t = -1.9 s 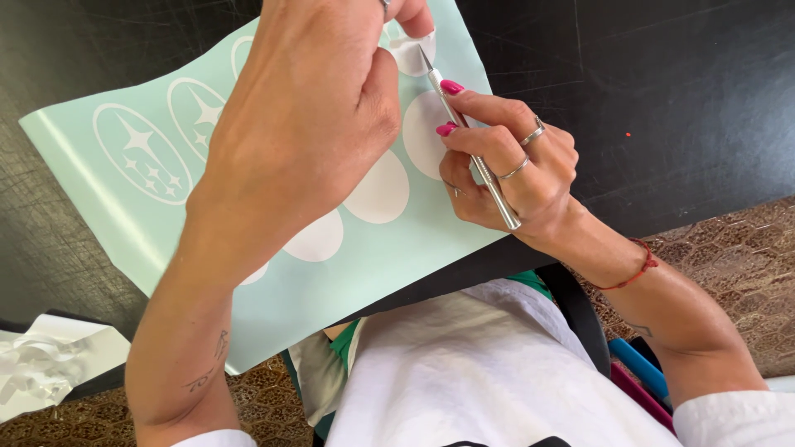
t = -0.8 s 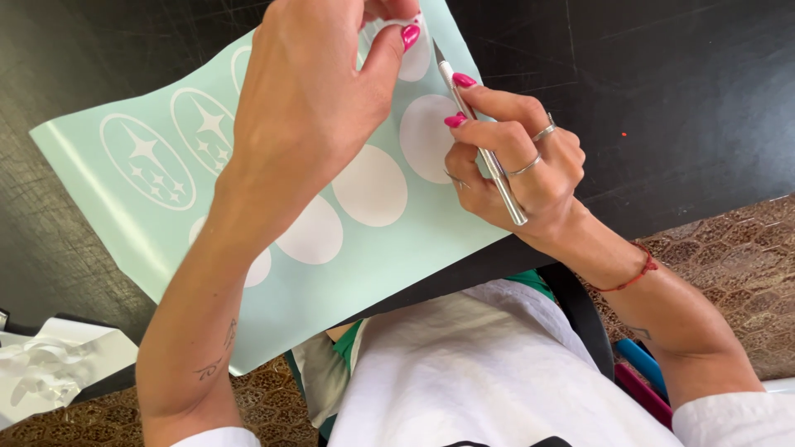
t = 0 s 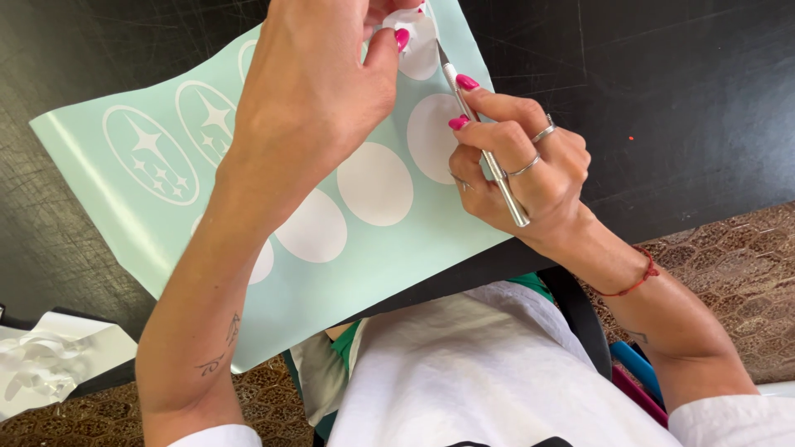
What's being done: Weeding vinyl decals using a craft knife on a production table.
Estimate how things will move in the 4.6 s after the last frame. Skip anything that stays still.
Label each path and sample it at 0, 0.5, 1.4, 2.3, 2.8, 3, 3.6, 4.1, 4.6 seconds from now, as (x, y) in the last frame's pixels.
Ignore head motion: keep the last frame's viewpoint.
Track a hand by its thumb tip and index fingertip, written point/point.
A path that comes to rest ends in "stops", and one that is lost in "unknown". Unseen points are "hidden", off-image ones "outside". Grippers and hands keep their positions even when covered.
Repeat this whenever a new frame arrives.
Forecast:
silver craft knife: (482, 137) (488, 135) (512, 165) outside outside outside outside outside outside
mint green decal sheet: (298, 180) (298, 180) (298, 180) (287, 165) (290, 165) (290, 165) (290, 165) (290, 165) (288, 186)
white oval vinyl scrap with star cutouts: (415, 40) (413, 42) (433, 64) (395, 75) (389, 70) (392, 71) (413, 83) (413, 109) (474, 234)
left hand: (374, 31)/(406, 14) (354, 44)/(404, 17) (360, 89)/(434, 78) (412, 144)/(417, 135) (414, 136)/(409, 129) (416, 139)/(417, 126) (441, 155)/(438, 139) (436, 173)/(439, 167) (461, 309)/(475, 284)
right hand: (488, 131)/(463, 132) (490, 119)/(472, 133) (510, 139)/(498, 148) (378, 46)/outside (396, 50)/outside (395, 50)/outside (393, 49)/outside (392, 64)/outside (393, 102)/outside

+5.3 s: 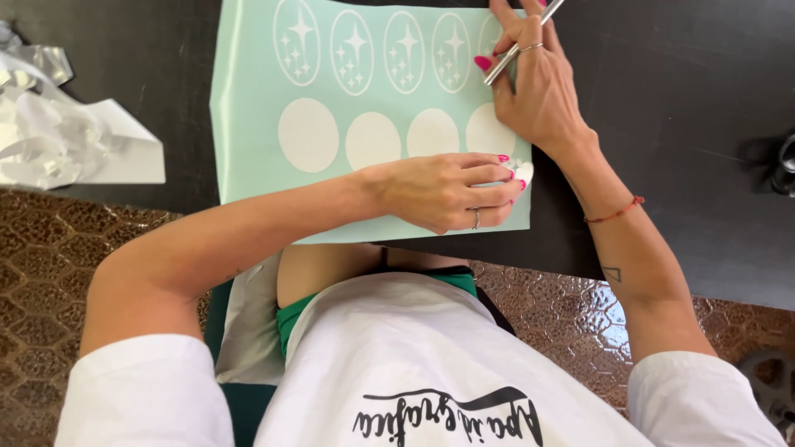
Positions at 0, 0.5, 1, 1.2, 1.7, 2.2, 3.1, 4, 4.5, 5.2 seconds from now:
silver craft knife: (524, 37) (518, 23) (477, 149) (476, 151) (537, 84) (511, 87) (473, 91) (421, 82) (434, 91) (419, 105)
mint green decal sheet: (375, 106) (367, 122) (359, 125) (318, 132) (329, 121) (380, 124) (399, 117) (397, 97) stops
white oval vinyl scrap with star cutouts: (520, 173) (289, 240) outside hidden hidden hidden hidden hidden hidden hidden
left hand: (496, 210)/(504, 207) (287, 261)/(264, 258) outside (34, 136)/outside (289, 211)/(229, 142) (320, 184)/(282, 129) (317, 184)/(271, 136) (330, 183)/(292, 154) (340, 168)/(337, 140) (340, 165)/(341, 147)
right hand: (508, 62)/(505, 45) (475, 77)/(455, 12) (443, 123)/(448, 119) (457, 196)/(457, 116) (536, 105)/(533, 82) unknown

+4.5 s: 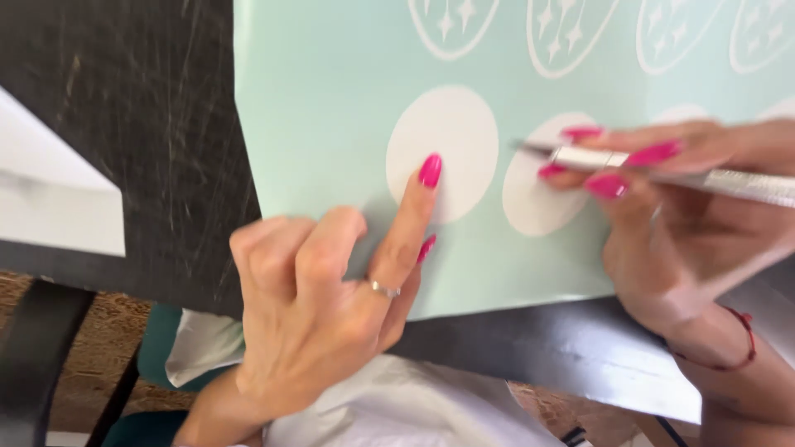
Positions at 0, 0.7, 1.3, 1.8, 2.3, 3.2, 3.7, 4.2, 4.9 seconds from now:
silver craft knife: (683, 174) (604, 154) (619, 151) (633, 148) (718, 166) (740, 187) (696, 179) (696, 189) (590, 226)
curved white vinyl scraps: hidden hidden hidden (449, 94) (449, 94) (447, 103) (447, 108) (440, 125) (429, 121)
left hand: (412, 234)/(428, 182) (416, 232)/(429, 194) (411, 225)/(426, 194) (406, 218)/(430, 188) (474, 159)/(479, 112) unknown
right hand: (617, 161)/(617, 161) (585, 147)/(546, 178) unknown

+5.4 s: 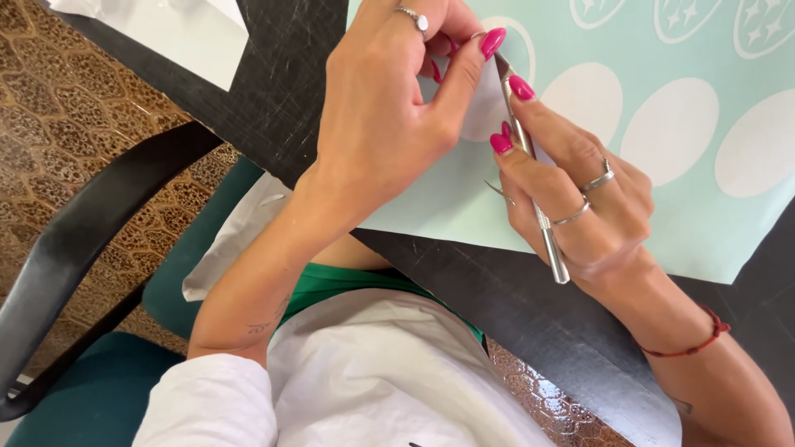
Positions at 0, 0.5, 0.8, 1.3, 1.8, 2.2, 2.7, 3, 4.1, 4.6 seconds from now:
silver craft knife: (532, 168) (534, 160) (546, 180) (702, 135) (675, 58) (487, 42) (566, 42) (596, 53) (548, 53) (536, 52)
curved white vinyl scraps: (479, 41) (481, 40) (465, 44) (431, 152) (464, 216) (421, 199) (425, 199) (425, 202) (474, 211) (450, 171)
left hand: (476, 44)/(474, 58) (481, 41)/(471, 58) (471, 45)/(463, 60) (411, 133)/(418, 108) (449, 221)/(459, 135) (432, 187)/(425, 113) (440, 204)/(426, 112) (430, 207)/(426, 119) (485, 216)/(459, 120) (450, 149)/(437, 111)
right hand: (518, 134)/(509, 156) (518, 126)/(513, 150) (540, 133)/(530, 165) (672, 85)/(656, 84) (610, 59)/(638, 47) (514, 43)/(512, 23) (513, 23)/(478, 35) (484, 46)/(458, 50) (468, 93)/(464, 87) (471, 108)/(471, 100)

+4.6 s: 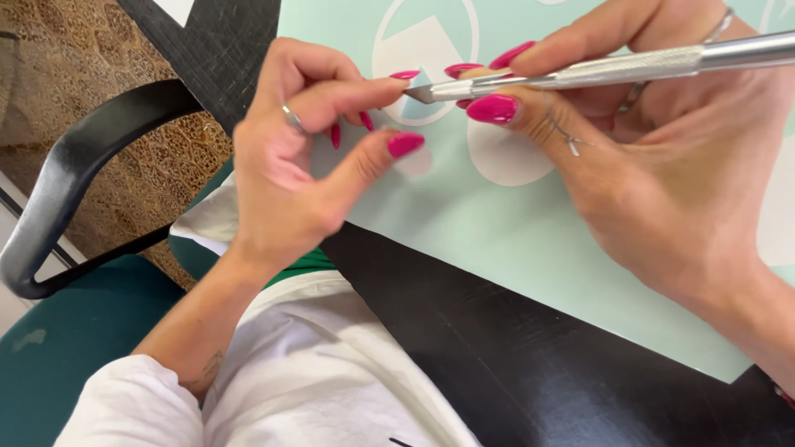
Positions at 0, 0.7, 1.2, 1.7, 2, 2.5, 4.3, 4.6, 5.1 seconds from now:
silver craft knife: (609, 71) (649, 46) (608, 45) (673, 44) (666, 62) (667, 65) hidden outside (770, 228)
curved white vinyl scraps: (412, 159) (320, 83) (337, 160) (409, 212) (423, 224) (453, 197) (423, 127) (469, 225) (491, 180)
left hand: (406, 131)/(397, 84) (276, 55)/(271, 54) (328, 114)/(364, 64) (409, 205)/(441, 106) (419, 221)/(446, 116) (458, 203)/(468, 79) (430, 114)/(470, 78) (486, 215)/(562, 135) (494, 176)/(569, 112)
right hand: (520, 120)/(524, 112) (518, 109)/(527, 103) (530, 90)/(549, 85) (580, 64)/(626, 58) (549, 69)/(620, 57) (570, 58)/(604, 80) outside (754, 120)/outside (731, 187)/(735, 239)

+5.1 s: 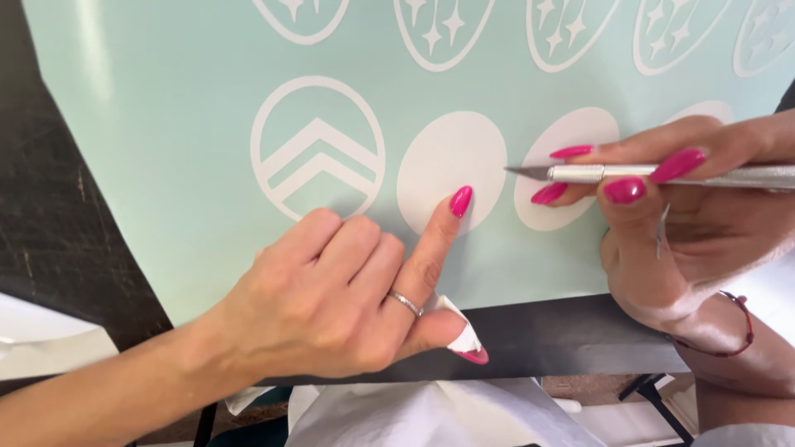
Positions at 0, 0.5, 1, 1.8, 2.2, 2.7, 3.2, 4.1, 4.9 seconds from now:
silver craft knife: (671, 174) (691, 193) (679, 172) (645, 226) (608, 250) (598, 232) (640, 255) hidden (629, 208)
curved white vinyl scraps: (460, 330) (456, 329) (442, 314) (436, 207) (423, 204) (426, 203) (419, 205) (357, 349) (418, 351)
left hand: (462, 333)/(463, 198) (459, 324)/(457, 208) (458, 308)/(473, 203) (456, 205)/(427, 206) (443, 210)/(413, 207) (444, 206)/(414, 203) (441, 209)/(406, 201) (346, 322)/(377, 311) (423, 344)/(435, 229)
right hand: (622, 155)/(651, 188) (598, 175)/(675, 178) (575, 175)/(557, 197) (536, 226)/(584, 224) (505, 241)/(563, 240) (498, 223)/(554, 230) (551, 221)/(601, 242) (595, 236)/(559, 226) (563, 198)/(617, 207)

